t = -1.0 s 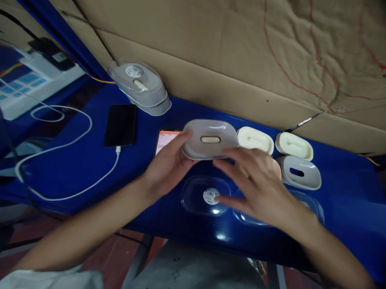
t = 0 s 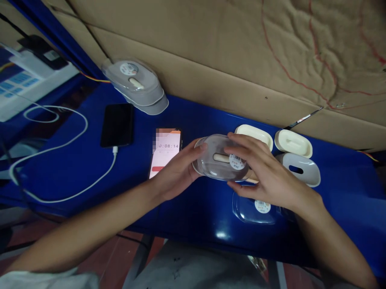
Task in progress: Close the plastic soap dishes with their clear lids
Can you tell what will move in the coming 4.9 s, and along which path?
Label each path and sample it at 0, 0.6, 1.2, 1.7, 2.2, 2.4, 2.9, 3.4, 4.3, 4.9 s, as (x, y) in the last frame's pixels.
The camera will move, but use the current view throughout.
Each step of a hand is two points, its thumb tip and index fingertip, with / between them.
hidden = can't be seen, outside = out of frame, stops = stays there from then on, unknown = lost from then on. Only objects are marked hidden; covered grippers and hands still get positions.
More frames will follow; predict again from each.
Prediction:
cream soap dish insert: (221, 158) (216, 169) hidden hidden hidden hidden hidden hidden hidden hidden
gray soap dish body: (220, 159) (215, 171) (197, 201) (195, 205) (195, 205) (195, 205) (195, 205) (214, 201) (209, 198) (200, 193)
clear lid with sticker: (222, 158) (216, 171) (197, 201) (195, 204) (195, 204) (195, 204) (195, 204) (212, 200) (208, 197) (201, 192)
left hand: (209, 141)/(218, 140) (206, 154)/(207, 150) (216, 153)/(217, 152) (220, 162)/(221, 161) (221, 165)/(221, 162) (222, 166)/(222, 163) (219, 167)/(221, 159) (209, 214)/(229, 185) (201, 209)/(225, 184) (237, 219)/(250, 198)
right hand: (233, 179)/(221, 150) (219, 189)/(213, 162) (203, 225)/(190, 191) (204, 226)/(189, 195) (201, 226)/(186, 196) (200, 224)/(186, 194) (202, 249)/(189, 187) (253, 214)/(246, 183) (252, 194)/(244, 178) (264, 200)/(252, 187)

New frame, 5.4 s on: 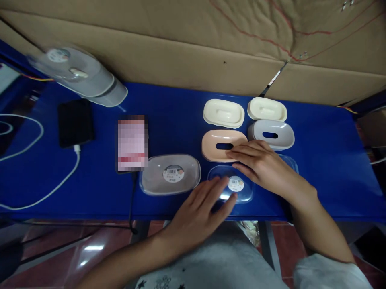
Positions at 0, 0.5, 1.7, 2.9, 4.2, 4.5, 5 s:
peach soap dish body: (224, 146) (229, 148) (223, 109) (243, 147) (237, 168) (236, 163) (240, 174)
cream soap dish insert: (224, 113) (224, 113) (224, 113) (237, 149) hidden hidden hidden
clear lid with sticker: (231, 183) (231, 183) (234, 192) (233, 141) (237, 153) (236, 147) (239, 157)
left hand: (221, 209)/(235, 197) (236, 204)/(242, 183) (229, 213)/(241, 202) (223, 159)/(230, 145) (220, 176)/(234, 149) (225, 178)/(227, 141) (206, 174)/(231, 149)
right hand: (235, 163)/(225, 157) (238, 164)/(229, 159) (225, 127)/(220, 98) (239, 174)/(258, 111) (248, 192)/(253, 138) (236, 177)/(278, 125) (241, 173)/(260, 129)

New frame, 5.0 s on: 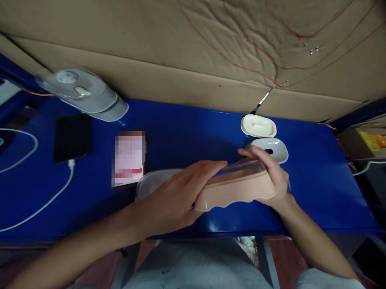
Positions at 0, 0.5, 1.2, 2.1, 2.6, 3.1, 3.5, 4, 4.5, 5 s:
peach soap dish body: (235, 189) (227, 170) (227, 177) stops
clear lid with sticker: (233, 172) (227, 165) (226, 172) stops
light gray soap dish body: (270, 150) (270, 150) (270, 150) (266, 150) (269, 162) (269, 126) (256, 128) (253, 137) stops
cream soap dish insert: (259, 126) (259, 126) (259, 126) (259, 126) (259, 126) (259, 126) (259, 126) (253, 138) (250, 138) (253, 135)
clear lid with sticker: (268, 185) (268, 185) (268, 185) (268, 185) (277, 208) (279, 217) (270, 166) (255, 133) (252, 133) (254, 130)
left hand: (203, 189)/(226, 165) (193, 209)/(210, 166) (207, 201)/(215, 169) (267, 200)/(274, 184) (273, 217)/(278, 202) (266, 224)/(282, 207) (255, 179)/(272, 155) (247, 150)/(256, 128) (241, 151)/(253, 126) (246, 150)/(252, 125)
right hand: (236, 187)/(251, 147) (251, 174)/(231, 166) (247, 204)/(240, 161) (270, 150)/(268, 134) (268, 176)/(264, 144) (265, 144)/(272, 112) (257, 145)/(258, 115) (255, 156)/(272, 114) (253, 153)/(263, 119) (252, 155)/(265, 118)

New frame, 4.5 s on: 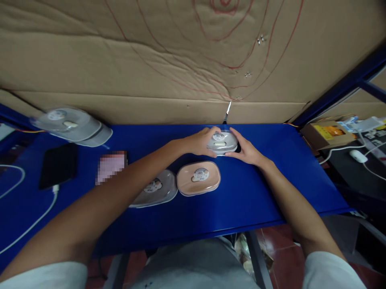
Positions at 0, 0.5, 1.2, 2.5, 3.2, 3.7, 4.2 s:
light gray soap dish body: (222, 144) (221, 142) (193, 171) (191, 194) (195, 174) (195, 172) (244, 169)
cream soap dish insert: (221, 144) (221, 141) (196, 168) (197, 188) (199, 169) (198, 168) (244, 169)
clear lid with sticker: (221, 140) (221, 137) (196, 161) (196, 191) (198, 175) (199, 173) (247, 167)
left hand: (214, 156)/(221, 134) (216, 154)/(219, 133) (189, 186)/(199, 149) (191, 237)/(185, 166) (193, 190)/(198, 161) (194, 196)/(188, 156) (163, 202)/(165, 173)
right hand: (225, 156)/(229, 127) (223, 158)/(228, 126) (209, 180)/(212, 140) unknown

